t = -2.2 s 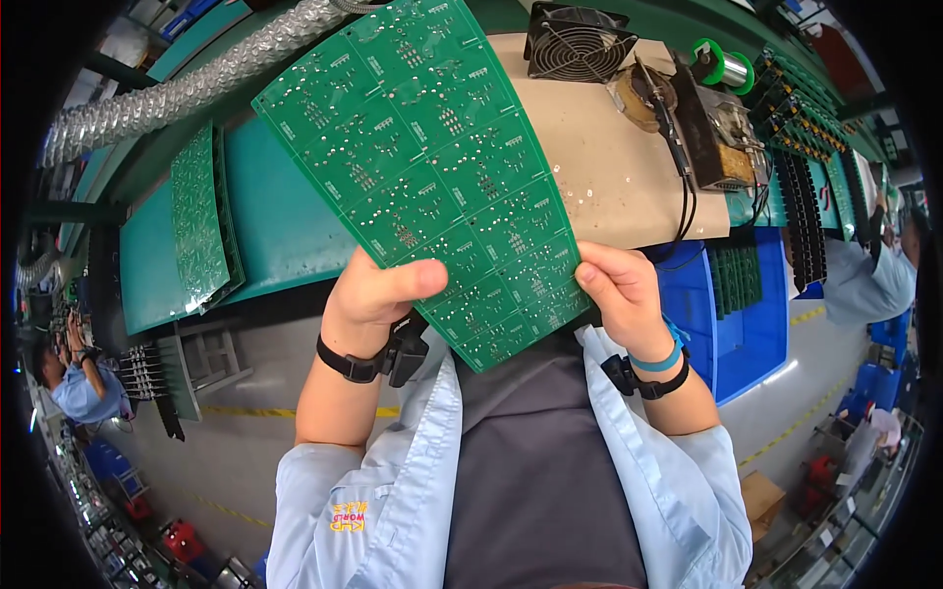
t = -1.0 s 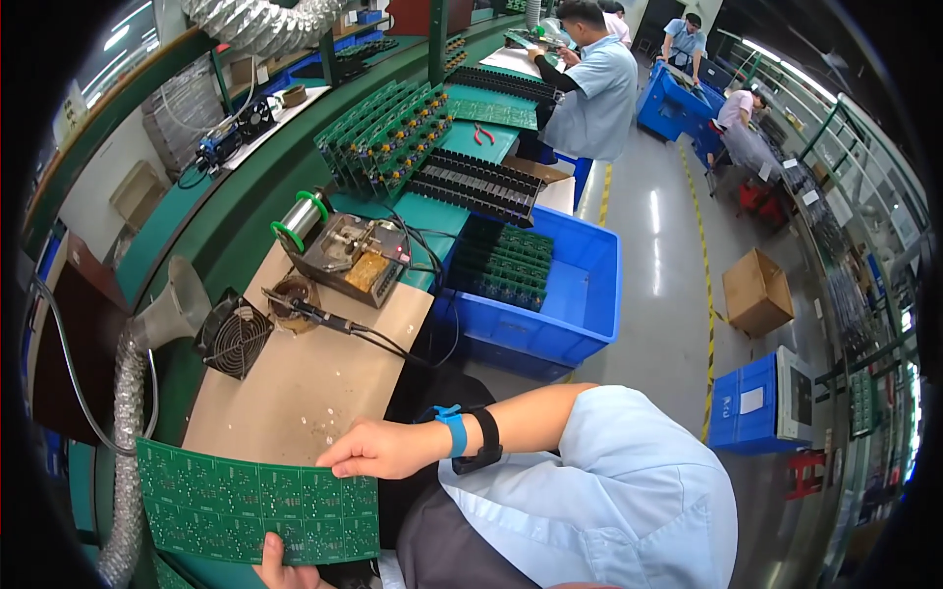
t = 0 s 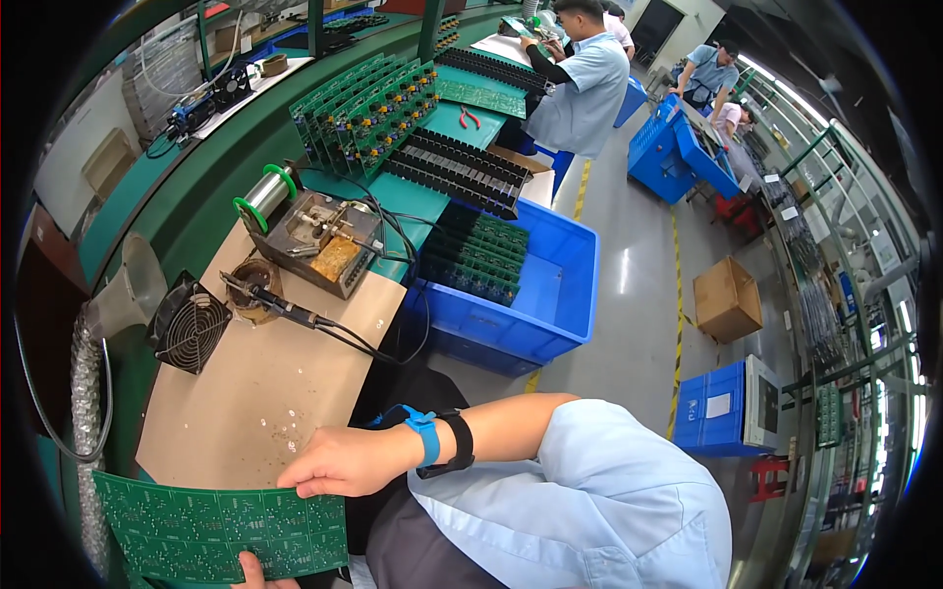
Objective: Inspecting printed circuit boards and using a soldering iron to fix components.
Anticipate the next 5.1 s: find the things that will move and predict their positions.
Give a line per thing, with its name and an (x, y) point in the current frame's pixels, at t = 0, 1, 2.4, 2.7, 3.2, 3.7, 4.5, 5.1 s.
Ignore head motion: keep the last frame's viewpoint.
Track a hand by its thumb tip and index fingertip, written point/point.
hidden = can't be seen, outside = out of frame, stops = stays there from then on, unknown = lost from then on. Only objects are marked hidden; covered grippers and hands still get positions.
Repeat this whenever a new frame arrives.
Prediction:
green circuit board panel: (221, 533) (199, 524) (223, 520) (231, 514) stops
soldering iron: (277, 305) (277, 305) (304, 470) (296, 486) stops
left hand: (243, 552)/(220, 525) (250, 545)/(214, 520) (243, 532)/(215, 502) (252, 528)/(223, 503) (253, 531)/(224, 504) (251, 532)/(224, 505) (251, 530)/(221, 505) (256, 530)/(215, 510)
right hand: (305, 497)/(288, 495) (365, 301)/(334, 293) (369, 487)/(338, 427) (353, 503)/(332, 454) (350, 495)/(330, 448) (355, 494)/(329, 441) stops

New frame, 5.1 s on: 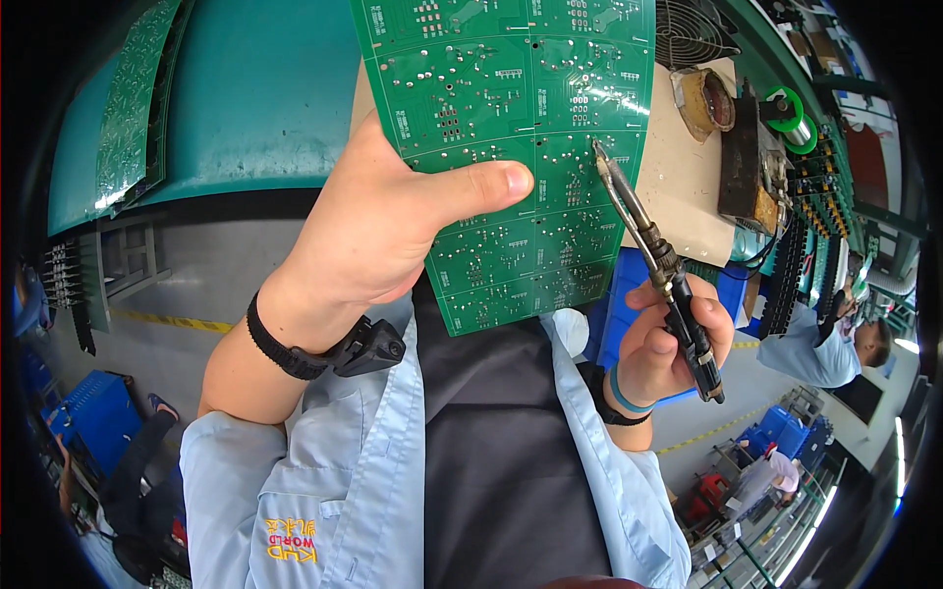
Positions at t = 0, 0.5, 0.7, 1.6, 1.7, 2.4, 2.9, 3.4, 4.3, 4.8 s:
green circuit board panel: (533, 133) (532, 135) (530, 132) (531, 133) (531, 133) (519, 114) (473, 103) (505, 124) (532, 137) (515, 155)
soldering iron: (666, 265) (666, 266) (666, 265) hidden hidden (678, 269) (734, 178) (739, 199) (706, 225) (714, 227)
left hand: (526, 179)/(494, 78) (523, 179)/(490, 78) (520, 177)/(507, 90) (521, 170)/(525, 97) (521, 173)/(525, 97) (510, 151)/(512, 92) (477, 165)/(481, 90) (499, 196)/(513, 109) (487, 168)/(526, 86) (437, 140)/(510, 94)

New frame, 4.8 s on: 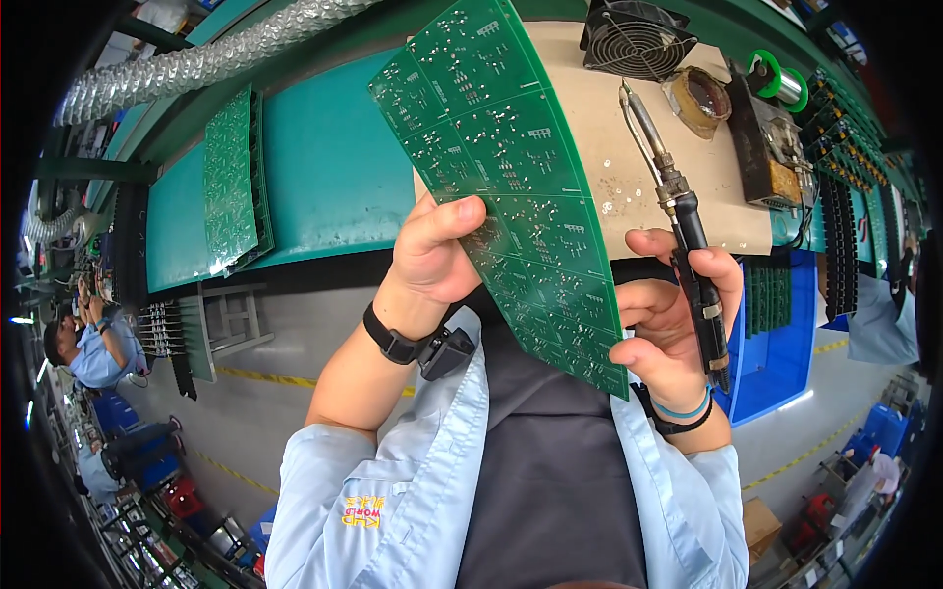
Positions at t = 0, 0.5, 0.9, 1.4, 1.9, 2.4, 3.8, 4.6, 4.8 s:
green circuit board panel: (508, 199) (508, 198) (524, 184) (522, 206) (530, 215) (535, 214) (533, 213) (556, 237) (579, 230)
soldering iron: (679, 206) (677, 205) (698, 198) (686, 203) (683, 215) (688, 224) (686, 225) (701, 273) (705, 270)
left hand: (460, 200)/(505, 157) (457, 199)/(507, 156) (493, 214)/(514, 146) (435, 219)/(477, 137) (482, 226)/(483, 138) (485, 235)/(491, 161) (472, 218)/(480, 142) (523, 318)/(505, 136) (522, 288)/(531, 130)
right hand: (617, 354)/(698, 245) (617, 342)/(697, 246) (637, 288)/(707, 222) (639, 285)/(699, 223) (637, 288)/(692, 218) (640, 282)/(694, 220) (641, 297)/(700, 234) (638, 293)/(694, 229) (647, 297)/(697, 230)

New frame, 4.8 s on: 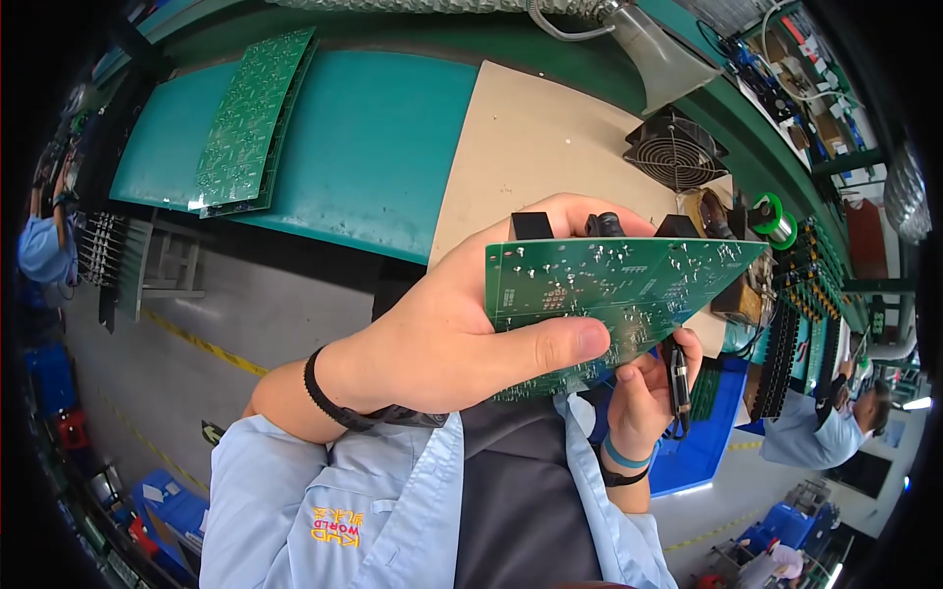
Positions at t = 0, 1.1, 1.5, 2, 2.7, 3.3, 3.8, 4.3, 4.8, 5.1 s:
green circuit board panel: (604, 306) (590, 298) (591, 297) (590, 299) (598, 273) (627, 276) (626, 257) (622, 249) stops
soldering iron: (676, 361) (701, 332) (705, 326) (709, 326) (709, 318) (712, 314) (694, 365) (664, 360) stops
left hand: (617, 354)/(636, 226) (501, 157)/(571, 157) (498, 155)/(572, 158) (499, 154)/(575, 156) (492, 136)/(560, 120) (586, 295)/(603, 240) (596, 296)/(604, 226) (601, 312)/(603, 223) (605, 318)/(606, 219) (603, 317)/(602, 214)
right hand: (623, 373)/(677, 327) (674, 414)/(723, 346) (677, 418)/(727, 347) (676, 421)/(732, 346) (663, 416)/(726, 347) (697, 372)/(730, 328) (689, 442)/(721, 374) (664, 430)/(694, 368) (670, 428)/(694, 364) (672, 428)/(693, 363)

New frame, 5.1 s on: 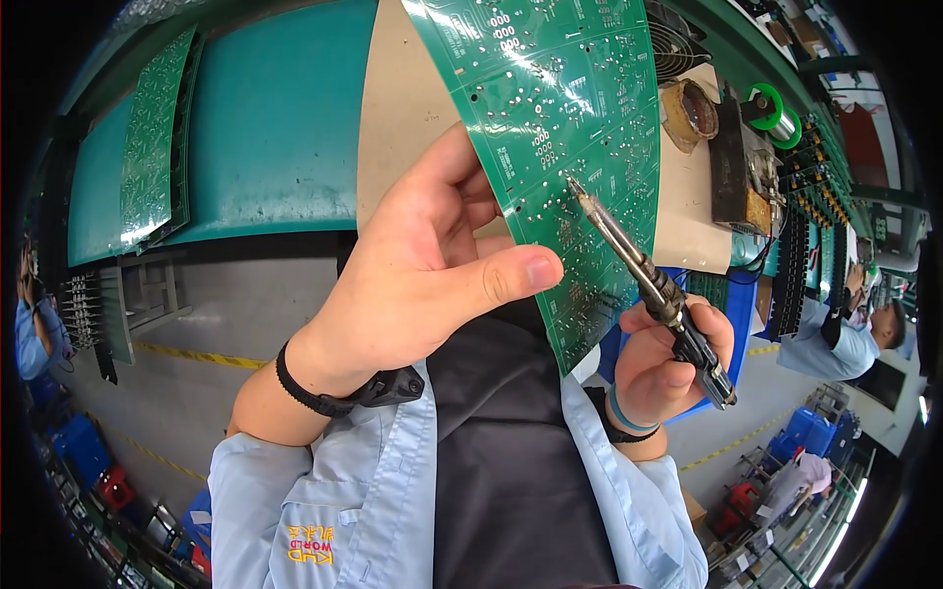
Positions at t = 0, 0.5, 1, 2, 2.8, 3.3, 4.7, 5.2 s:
green circuit board panel: (575, 159) (520, 145) (520, 170) (549, 172) (493, 171) (525, 206) (531, 203) (511, 178)
soldering iron: (665, 297) (723, 235) (725, 193) (719, 229) (728, 188) (752, 242) (733, 250) (752, 280)
left hand: (563, 272)/(543, 120) (501, 212)/(492, 122) (447, 161)/(476, 125) (514, 247)/(490, 103) (445, 235)/(426, 94) (460, 251)/(458, 103) (436, 168)/(438, 93) (459, 185)/(429, 78)
right hand: (681, 394)/(702, 302) (727, 293)/(743, 247) (722, 217)/(736, 197) (668, 258)/(718, 236) (695, 186)/(725, 165) (744, 262)/(762, 241) (731, 292)/(747, 262) (752, 335)/(763, 287)

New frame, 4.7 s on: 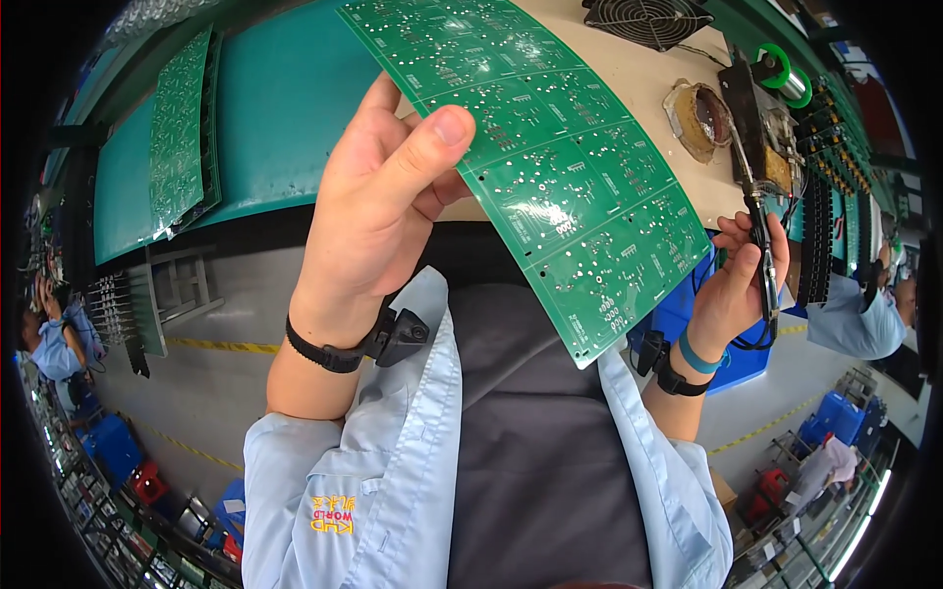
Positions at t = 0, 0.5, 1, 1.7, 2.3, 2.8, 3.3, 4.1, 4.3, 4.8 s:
green circuit board panel: (548, 144) (528, 121) (528, 108) (523, 115) (524, 112) (492, 96) (483, 93) (480, 104) (478, 102) (463, 97)
soldering iron: (754, 203) (775, 231) (687, 261) (672, 259) (679, 256) (761, 208) (755, 193) (730, 263) stops
left hand: (457, 109)/(455, 57) (479, 122)/(445, 43) (509, 160)/(433, 31) (526, 168)/(435, 45) (513, 153)/(419, 33) (444, 110)/(401, 33) (434, 111)/(387, 42) (428, 121)/(377, 45) (423, 121)/(373, 43) (408, 116)/(355, 46)
right hand: (755, 244)/(770, 216) (779, 285)/(787, 240) (710, 345)/(729, 261) (691, 336)/(710, 248) (700, 337)/(717, 247) (751, 241)/(770, 216) (765, 245)/(765, 211) (747, 346)/(764, 266) (744, 353)/(761, 268) (751, 349)/(765, 265)

